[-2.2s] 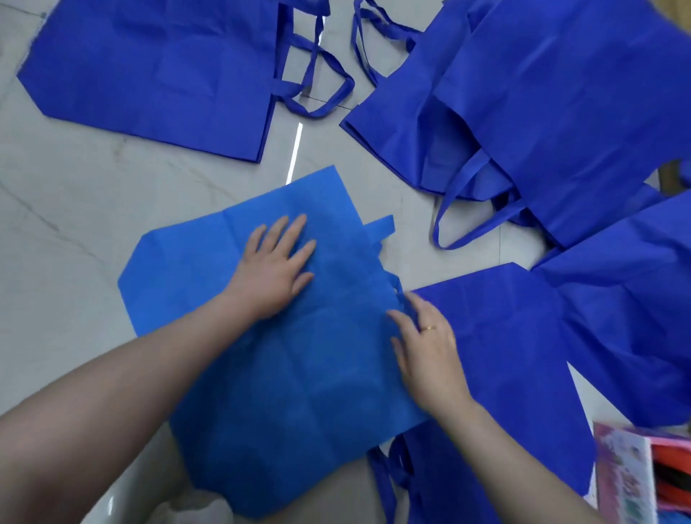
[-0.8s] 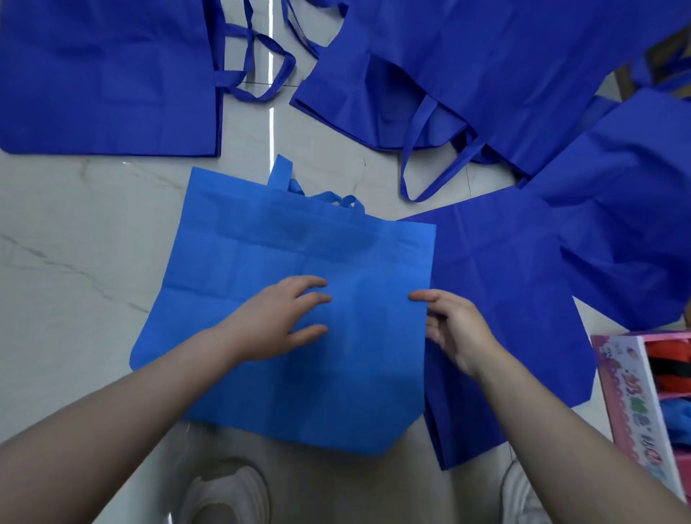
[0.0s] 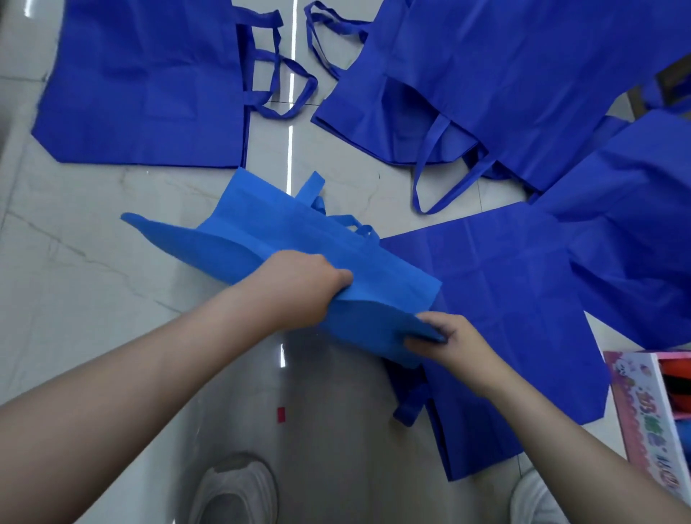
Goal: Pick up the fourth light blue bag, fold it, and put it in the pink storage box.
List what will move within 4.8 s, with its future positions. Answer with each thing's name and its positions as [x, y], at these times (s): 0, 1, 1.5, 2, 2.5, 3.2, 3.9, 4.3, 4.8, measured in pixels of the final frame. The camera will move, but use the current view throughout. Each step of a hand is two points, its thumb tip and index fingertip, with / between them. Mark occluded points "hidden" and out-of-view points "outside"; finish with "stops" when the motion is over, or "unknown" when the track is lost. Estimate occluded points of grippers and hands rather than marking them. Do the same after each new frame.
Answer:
light blue tote bag: [308, 265] [339, 272] [357, 289] [363, 286] [363, 284] [362, 281] [360, 299] [370, 298] [366, 299]
left hand: [318, 280]/[331, 279] [329, 318]/[338, 268] [319, 314]/[317, 269] [316, 303]/[313, 247] [316, 303]/[310, 247] [313, 321]/[303, 286] [258, 279]/[252, 290] [275, 295]/[292, 274] [367, 307]/[349, 282]
right hand: [400, 340]/[395, 331] [369, 298]/[363, 256] [369, 301]/[381, 287] [387, 254]/[393, 256] [348, 324]/[348, 287] [378, 315]/[365, 300] [372, 280]/[382, 281] [368, 276]/[384, 278] [399, 293]/[404, 280]

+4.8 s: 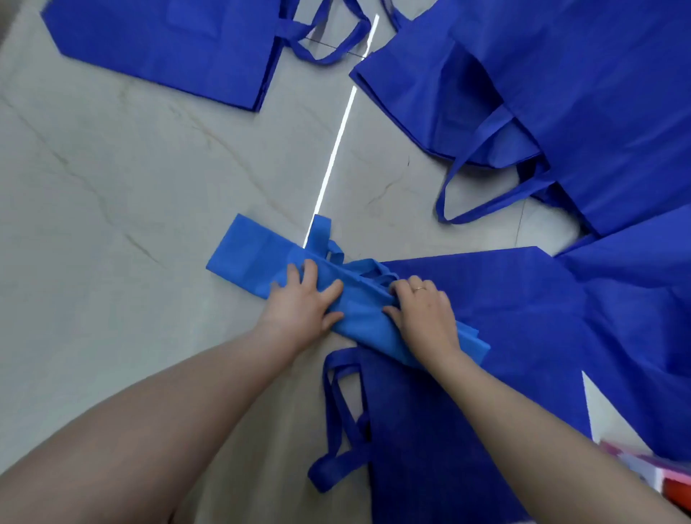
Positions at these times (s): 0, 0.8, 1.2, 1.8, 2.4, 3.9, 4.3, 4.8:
light blue tote bag: [348, 297] [351, 300] [344, 293] [334, 268] [362, 283] [365, 308] [366, 309] [370, 314]
left hand: [343, 307]/[334, 273] [413, 394]/[371, 306] [386, 374]/[377, 306] [361, 341]/[349, 303] [361, 340]/[352, 258] [359, 340]/[361, 268] [356, 335]/[373, 268] [356, 334]/[371, 268]
right hand: [386, 302]/[397, 289] [419, 370]/[431, 363] [416, 368]/[403, 369] [376, 317]/[406, 336] [363, 265]/[351, 241] [404, 291]/[400, 263] [401, 303]/[402, 312] [486, 299]/[499, 313]

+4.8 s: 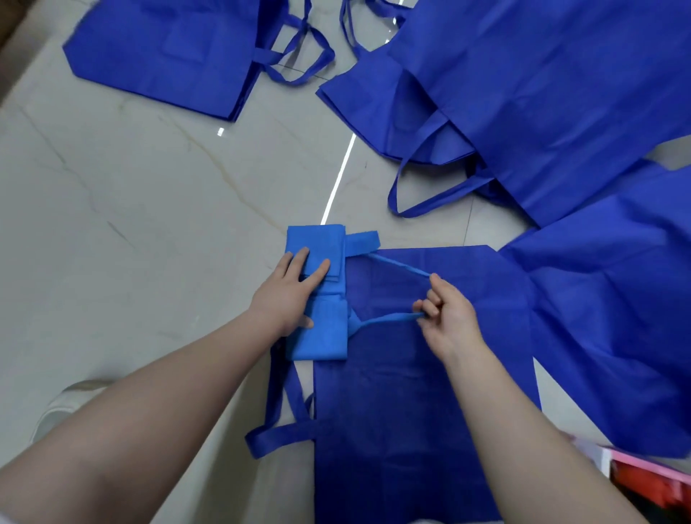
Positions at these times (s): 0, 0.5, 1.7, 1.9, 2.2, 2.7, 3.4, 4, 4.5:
light blue tote bag: [322, 293] [325, 295] [327, 295] [326, 295] [326, 293] [327, 259] [335, 272] [295, 245] [281, 278]
left hand: [312, 316]/[327, 253] [314, 316]/[333, 254] [315, 318]/[332, 256] [315, 318]/[332, 257] [315, 318]/[329, 260] [325, 260]/[316, 259] [314, 262]/[327, 245] [243, 243]/[264, 225] [208, 264]/[276, 249]
right hand: [429, 278]/[437, 288] [381, 267]/[367, 234] [364, 307]/[358, 305] [419, 303]/[415, 294] [340, 387]/[340, 333] [336, 261]/[351, 263] [338, 284]/[359, 256] [345, 228]/[380, 203] [334, 277]/[347, 289]

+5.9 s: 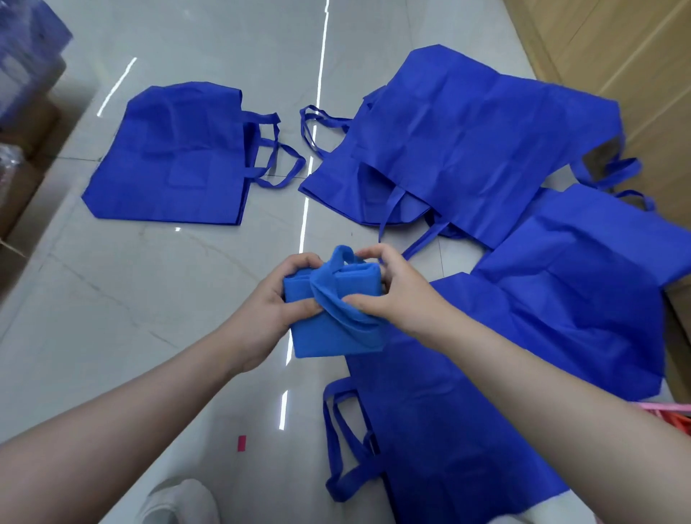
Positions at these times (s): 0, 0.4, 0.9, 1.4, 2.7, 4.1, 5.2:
light blue tote bag: [335, 308] [357, 315] [357, 323] [365, 313] [632, 433] [669, 471] outside
left hand: [325, 300]/[328, 271] [361, 316]/[361, 282] [339, 316]/[349, 296] [344, 302]/[354, 287] [617, 404]/[625, 401] [664, 440]/[654, 435] [592, 512]/outside
right hand: [342, 299]/[351, 255] [353, 322]/[367, 282] [388, 332]/[386, 292] [409, 290]/[414, 287] [684, 429]/[662, 421] outside outside

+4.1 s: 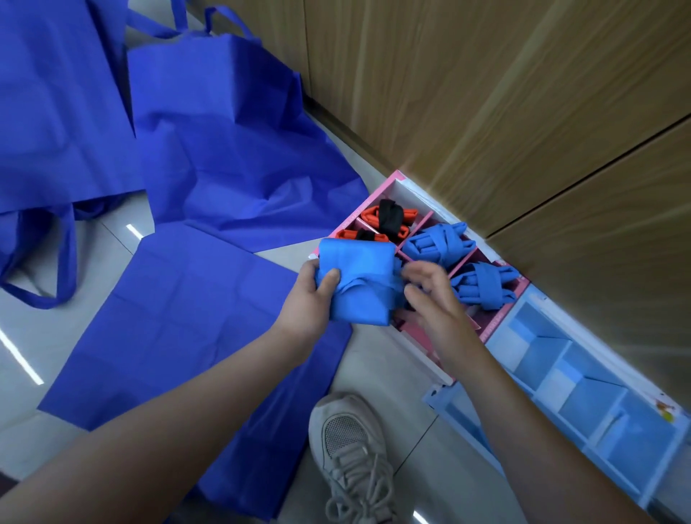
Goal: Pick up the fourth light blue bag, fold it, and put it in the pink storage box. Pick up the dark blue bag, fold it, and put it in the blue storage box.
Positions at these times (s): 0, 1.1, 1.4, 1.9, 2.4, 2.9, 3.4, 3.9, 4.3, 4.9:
light blue tote bag: [357, 281] [443, 331] [432, 336] [418, 326] hidden hidden hidden hidden hidden hidden
dark blue tote bag: [194, 357] [194, 357] [194, 357] [194, 357] [210, 362] [131, 395] outside outside [32, 475] [63, 501]
left hand: [335, 263]/[338, 259] [361, 345]/[380, 336] [355, 348]/[380, 340] [326, 319]/[339, 311] [171, 371]/[171, 341] [118, 385]/[89, 378] outside outside outside [81, 489]/[18, 436]
right hand: [395, 286]/[400, 267] [474, 324]/[443, 293] [442, 352]/[419, 301] [395, 323]/[398, 304] [253, 290]/[247, 293] [186, 323]/[168, 303] outside [91, 403]/[44, 409] [129, 489]/[140, 480] [163, 397]/[170, 407]

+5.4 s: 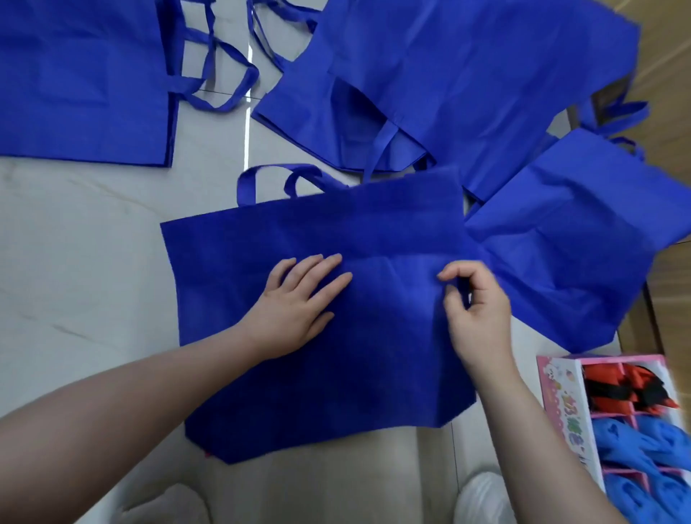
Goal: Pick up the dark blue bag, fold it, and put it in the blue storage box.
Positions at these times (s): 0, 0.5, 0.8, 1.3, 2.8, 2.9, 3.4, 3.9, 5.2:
dark blue tote bag: [329, 313] [316, 325] [319, 314] [326, 316] [346, 288] [344, 285] [347, 311] [356, 313] [374, 320]
left hand: [331, 307]/[341, 270] [325, 318]/[331, 269] [324, 310]/[331, 263] [336, 305]/[335, 263] [315, 326]/[321, 268] [308, 323]/[318, 270] [269, 351]/[296, 306] [249, 265]/[239, 267] [375, 330]/[338, 289]
right hand: [447, 288]/[438, 278] [427, 333]/[418, 326] [429, 343]/[411, 319] [407, 362]/[398, 349] [328, 353]/[338, 286] [347, 353]/[355, 289] [391, 357]/[374, 342] [394, 311]/[403, 326] [421, 345]/[420, 334]

